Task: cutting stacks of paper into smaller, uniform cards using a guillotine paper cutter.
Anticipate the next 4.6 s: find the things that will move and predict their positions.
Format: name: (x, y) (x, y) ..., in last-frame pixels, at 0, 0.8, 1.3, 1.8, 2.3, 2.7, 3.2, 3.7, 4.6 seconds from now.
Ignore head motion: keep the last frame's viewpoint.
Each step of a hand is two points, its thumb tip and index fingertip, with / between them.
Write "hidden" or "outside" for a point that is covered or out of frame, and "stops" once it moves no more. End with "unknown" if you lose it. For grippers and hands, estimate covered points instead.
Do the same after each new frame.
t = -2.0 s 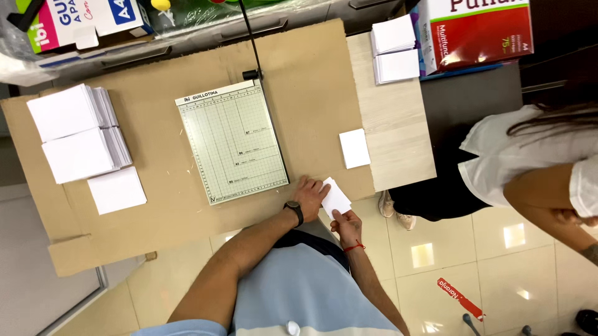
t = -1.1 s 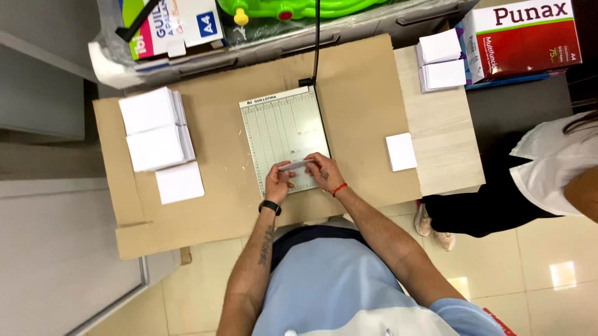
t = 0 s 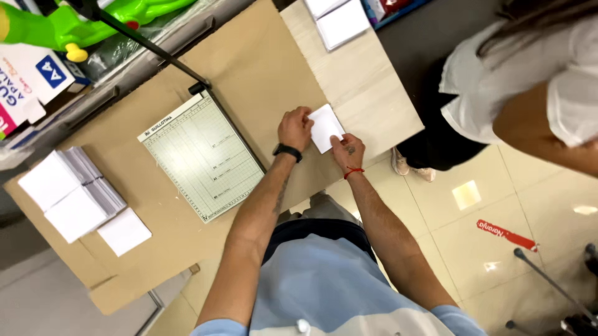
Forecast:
thin stack of white paper: (124, 231) (124, 231) (124, 231) (124, 231) (124, 231) (124, 231) (119, 229) (120, 227) (169, 214)
left hand: (312, 122)/(310, 112) (311, 163)/(306, 152) (237, 221)/(231, 214) (193, 297)/(195, 294) (194, 310)/(198, 306) (185, 308)/(189, 304) (190, 314)/(192, 309) (184, 311)/(188, 307) (165, 228)/(173, 228)
right hand: (332, 137)/(333, 141) (342, 178)/(351, 186) (242, 187)/(262, 188) (137, 249)/(131, 243) (146, 238)/(128, 228) (147, 237)/(131, 226) (138, 233)/(125, 224) (141, 236)/(128, 223) (175, 219)/(178, 217)

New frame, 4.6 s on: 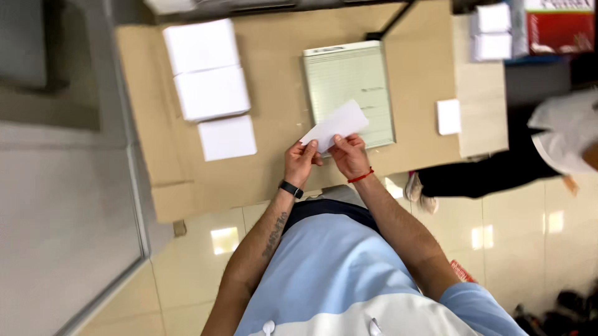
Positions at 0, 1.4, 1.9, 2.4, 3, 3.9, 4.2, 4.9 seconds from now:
thin stack of white paper: (335, 126) (381, 90) (391, 116) (387, 122) (376, 115) (384, 116) (392, 106) (388, 73)
left hand: (314, 140)/(317, 144) (370, 113)/(359, 110) (372, 127)/(371, 134) (376, 124)/(368, 136) (352, 120)/(361, 110) (365, 120)/(364, 124) (366, 109)/(356, 106) (377, 84)/(379, 70)
right hand: (333, 134)/(338, 132) (392, 100)/(393, 101) (398, 123)/(397, 122) (398, 121)/(398, 117) (388, 115)/(388, 109) (403, 109)/(401, 110) (402, 96)/(400, 97) (394, 62)/(394, 65)

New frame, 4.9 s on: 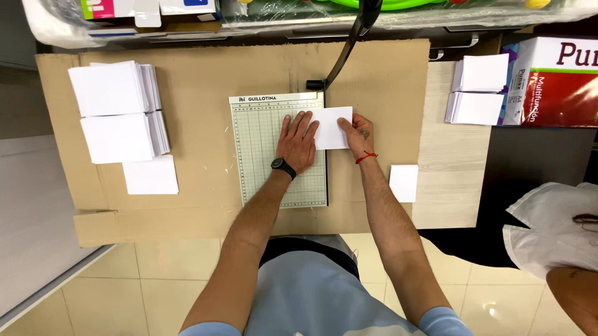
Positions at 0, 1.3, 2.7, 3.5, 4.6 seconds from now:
black guillotine blade arm: (350, 42) (350, 42) (324, 158) (352, 16) (332, 62)
right hand: (334, 117)/(335, 120) (341, 168)/(338, 171) (320, 219)/(325, 216) outside (346, 135)/(347, 134)

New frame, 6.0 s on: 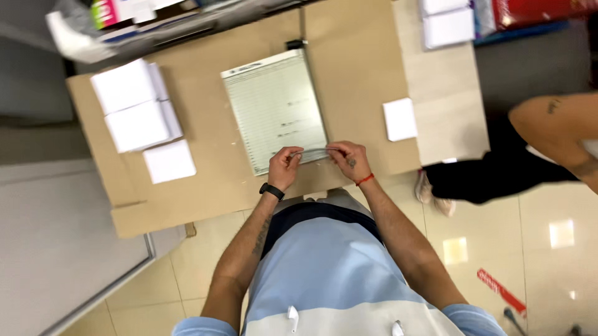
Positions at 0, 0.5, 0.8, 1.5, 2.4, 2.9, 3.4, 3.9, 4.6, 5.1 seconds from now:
thin stack of white paper: (315, 150) (280, 138) (291, 141) (407, 122) (409, 114) stops
left hand: (298, 153)/(304, 148) (271, 144)/(273, 134) (279, 141)/(279, 138) (396, 113)/(402, 100) (353, 167)/(351, 161) (284, 183)/(282, 175) (210, 227)/(208, 223) (216, 255)/(217, 253) (211, 255)/(212, 252) (210, 251)/(211, 248)
right hand: (330, 149)/(325, 146) (288, 139)/(283, 133) (300, 143)/(301, 141) (411, 133)/(409, 140) (397, 164)/(405, 180) (310, 153)/(324, 167) (196, 171)/(195, 167) (196, 170)/(188, 158) (194, 171)/(183, 157) (193, 171)/(181, 156)

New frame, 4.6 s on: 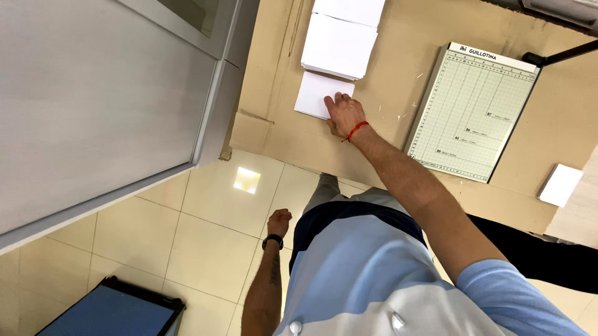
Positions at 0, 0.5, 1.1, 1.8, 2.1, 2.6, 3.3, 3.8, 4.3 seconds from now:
thin stack of white paper: (323, 96) (323, 97) (323, 97) (322, 95) (324, 95) (411, 155) (508, 150) (507, 150) (517, 158)
left hand: (293, 209)/(290, 205) (295, 205)/(292, 201) (296, 205)/(292, 201) (295, 203)/(293, 200) (306, 184)/(308, 182) (393, 155)/(399, 140) (474, 148)/(485, 144) (481, 146)/(490, 143) (486, 146)/(494, 141)
right hand: (329, 123)/(329, 104) (328, 123)/(328, 101) (331, 125)/(325, 99) (332, 117)/(328, 106) (345, 101)/(342, 97) (435, 156)/(429, 153) (527, 158)/(536, 149) (509, 153)/(512, 145) (527, 156)/(526, 153)

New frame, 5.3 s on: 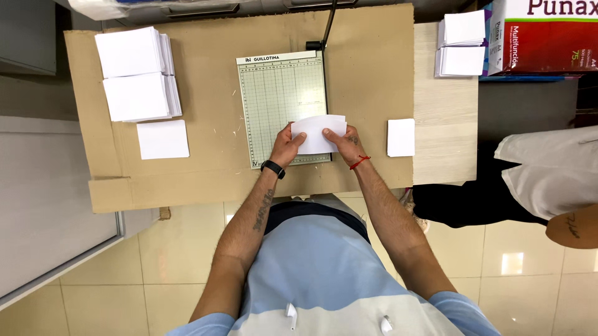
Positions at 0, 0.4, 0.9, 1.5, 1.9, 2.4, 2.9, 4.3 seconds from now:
thin stack of white paper: (318, 134) (317, 134) (319, 134) (326, 137) (325, 92) (325, 87) (325, 86) (318, 106)
left hand: (306, 133)/(309, 126) (306, 134)/(307, 130) (306, 134)/(309, 130) (299, 138)/(319, 132) (302, 109)/(307, 94) (312, 99)/(317, 82) (307, 89)/(289, 66) (305, 104)/(306, 93)
right hand: (313, 128)/(319, 133) (313, 126)/(318, 131) (321, 128)/(325, 130) (333, 127)/(334, 130) (336, 83)/(336, 87) (332, 76)/(333, 80) (334, 77)/(335, 76) (327, 102)/(329, 95)

